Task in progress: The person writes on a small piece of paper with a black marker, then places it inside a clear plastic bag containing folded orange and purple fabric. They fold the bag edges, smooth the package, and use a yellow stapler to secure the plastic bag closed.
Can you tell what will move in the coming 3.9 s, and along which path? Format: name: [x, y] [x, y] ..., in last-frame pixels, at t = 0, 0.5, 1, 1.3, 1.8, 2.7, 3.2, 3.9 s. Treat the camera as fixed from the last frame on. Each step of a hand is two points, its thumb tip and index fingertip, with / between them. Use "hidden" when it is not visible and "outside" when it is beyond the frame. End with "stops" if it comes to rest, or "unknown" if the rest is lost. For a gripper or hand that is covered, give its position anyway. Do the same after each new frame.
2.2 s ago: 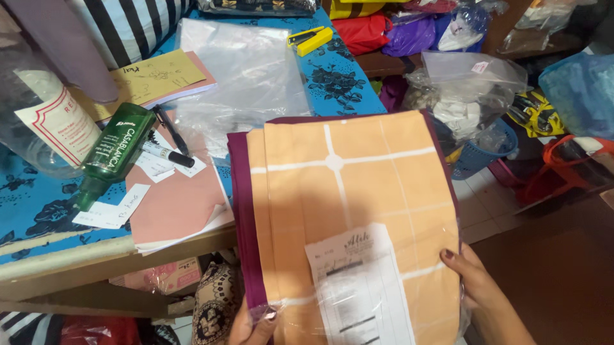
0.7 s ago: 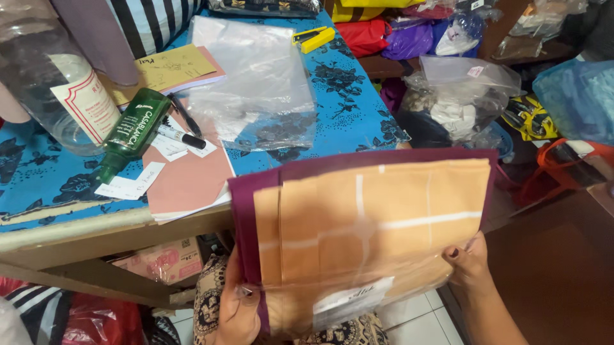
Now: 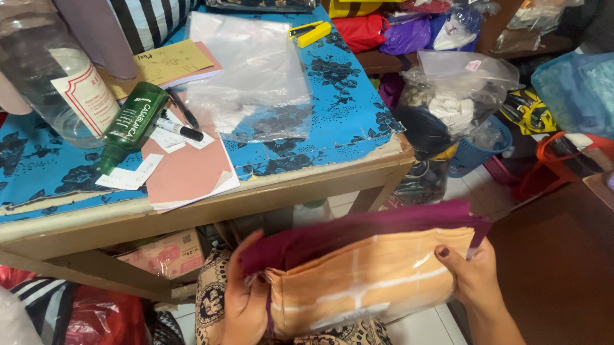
clear plastic bag with folded orange and purple fabric: [363, 273] [363, 292] [363, 300] [371, 309] [355, 320] [340, 312] [442, 258] [380, 108]
left hand: [264, 274]/[254, 238] [267, 280]/[269, 266] [262, 294]/[266, 287] [276, 329]/[283, 322] [258, 291]/[261, 280] [261, 274]/[273, 211] [316, 319]/[313, 280] [342, 237]/[348, 196]
right hand: [442, 248]/[446, 222] [440, 264]/[450, 233] [458, 265]/[461, 262] [506, 290]/[504, 285] [471, 273]/[475, 221] [423, 303]/[405, 304] [558, 209]/[537, 209] [467, 90]/[456, 84]

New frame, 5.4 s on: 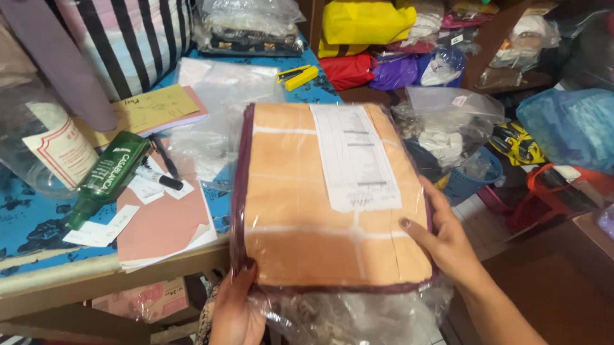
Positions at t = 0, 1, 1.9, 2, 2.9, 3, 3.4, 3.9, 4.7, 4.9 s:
clear plastic bag with folded orange and purple fabric: [331, 199] [328, 193] [322, 182] stops
left hand: [249, 269]/[264, 252] [321, 149]/[300, 114] [308, 186]/[291, 150] [308, 185]/[290, 149] [310, 184]/[291, 149] [310, 184]/[291, 148] [308, 185]/[290, 149] [309, 186]/[290, 150] [304, 225]/[289, 183] [305, 223]/[289, 182]
right hand: [403, 221]/[415, 179] [332, 157]/[338, 121] [337, 157]/[340, 122] [337, 157]/[340, 122] [352, 163]/[344, 145] [359, 205]/[352, 182] [369, 227]/[388, 191] stops

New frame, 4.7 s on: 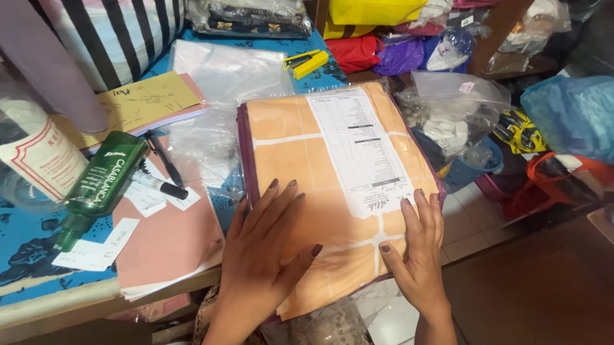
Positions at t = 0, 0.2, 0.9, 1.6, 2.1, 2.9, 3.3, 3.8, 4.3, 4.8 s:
clear plastic bag with folded orange and purple fabric: [336, 196] [336, 196] [336, 196] [336, 196] [336, 196] [334, 202] [336, 200] [330, 182] [323, 171] [322, 168]
left hand: [314, 248]/[297, 197] [315, 245]/[297, 196] [314, 247]/[296, 199] [314, 245]/[297, 199] [303, 287]/[295, 245] [289, 317]/[284, 294] [282, 300]/[278, 272] [264, 275]/[272, 255] [257, 266]/[262, 246] [269, 294]/[275, 268]
right hand: [383, 244]/[405, 202] [383, 243]/[404, 202] [382, 242]/[403, 202] [382, 243]/[404, 204] [382, 249]/[405, 207] [417, 264]/[440, 229] [410, 261]/[436, 230] [408, 234]/[432, 205] [405, 213]/[423, 182] [403, 223]/[439, 182]

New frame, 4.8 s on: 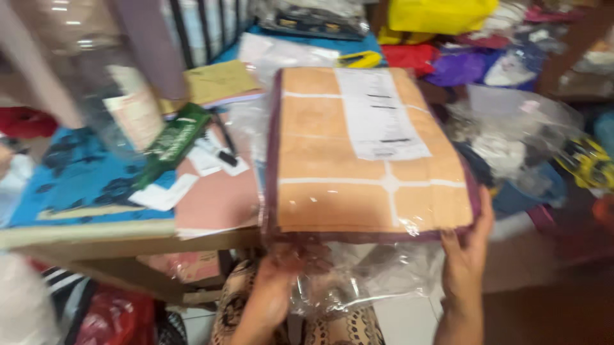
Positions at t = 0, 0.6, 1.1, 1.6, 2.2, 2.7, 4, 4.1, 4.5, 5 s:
clear plastic bag with folded orange and purple fabric: [366, 158] [371, 167] [382, 188] [372, 185] [387, 171] [379, 158] stops
green Casablanca spray bottle: [177, 141] [177, 141] [177, 141] [177, 141] [177, 141] [169, 144] [205, 147] stops
left hand: [305, 263]/[312, 243] [299, 319]/[304, 314] [285, 340]/[292, 332] [273, 343]/[280, 337] [214, 291]/[221, 278] [165, 171]/[143, 162] [248, 182]/[207, 131] [317, 177]/[301, 115] [387, 152]/[376, 106] [381, 153]/[370, 107]
right hand: [441, 219]/[484, 185] [469, 302]/[473, 281] [511, 326]/[512, 321] [522, 322]/[520, 322] [500, 299]/[491, 286] [402, 262]/[400, 259] [416, 123]/[416, 102] [407, 102]/[405, 86] [393, 78]/[389, 68] [375, 77]/[369, 57]

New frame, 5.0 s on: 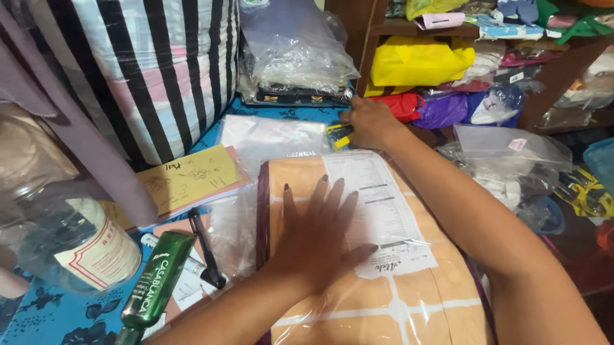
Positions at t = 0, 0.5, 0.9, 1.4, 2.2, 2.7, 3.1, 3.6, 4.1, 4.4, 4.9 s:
clear plastic bag with folded orange and purple fabric: [365, 254] [365, 254] [365, 254] [365, 254] [347, 239] [349, 236] [343, 239] [297, 201] [343, 246] [326, 242] [341, 259]
yellow stapler: [341, 136] [356, 173] [362, 240] stops
left hand: [368, 251]/[349, 194] [366, 248]/[337, 185] [368, 251]/[343, 175] outside/[322, 333] outside outside outside outside outside outside outside
right hand: [352, 142]/[343, 122] [368, 191]/[374, 162] [387, 261]/[377, 209] outside outside outside outside outside outside outside outside

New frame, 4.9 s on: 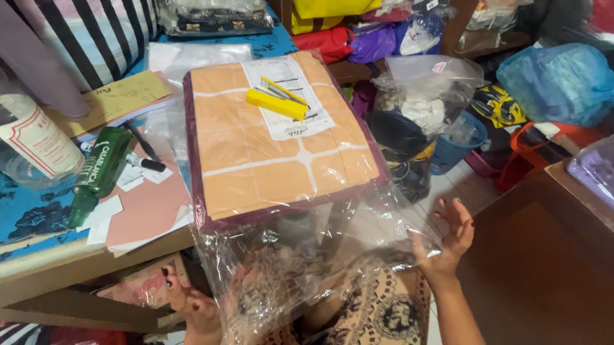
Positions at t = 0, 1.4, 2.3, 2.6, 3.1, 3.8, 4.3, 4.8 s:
clear plastic bag with folded orange and purple fabric: [278, 144] [285, 151] [283, 148] [287, 151] [287, 152] [282, 153] [287, 148] [291, 147]
left hand: [231, 278]/[206, 273] [200, 265]/[183, 251] [225, 271]/[226, 257] [224, 262]/[226, 254] [219, 260]/[212, 254] [196, 246]/[197, 243] [198, 245]/[199, 229] [201, 244]/[204, 234]
right hand: [410, 231]/[471, 222] [386, 251]/[404, 246] [381, 224]/[376, 213] [379, 218]/[377, 214] [399, 209]/[395, 205] [396, 213]/[393, 203] [423, 225]/[431, 220] [310, 221]/[308, 216]

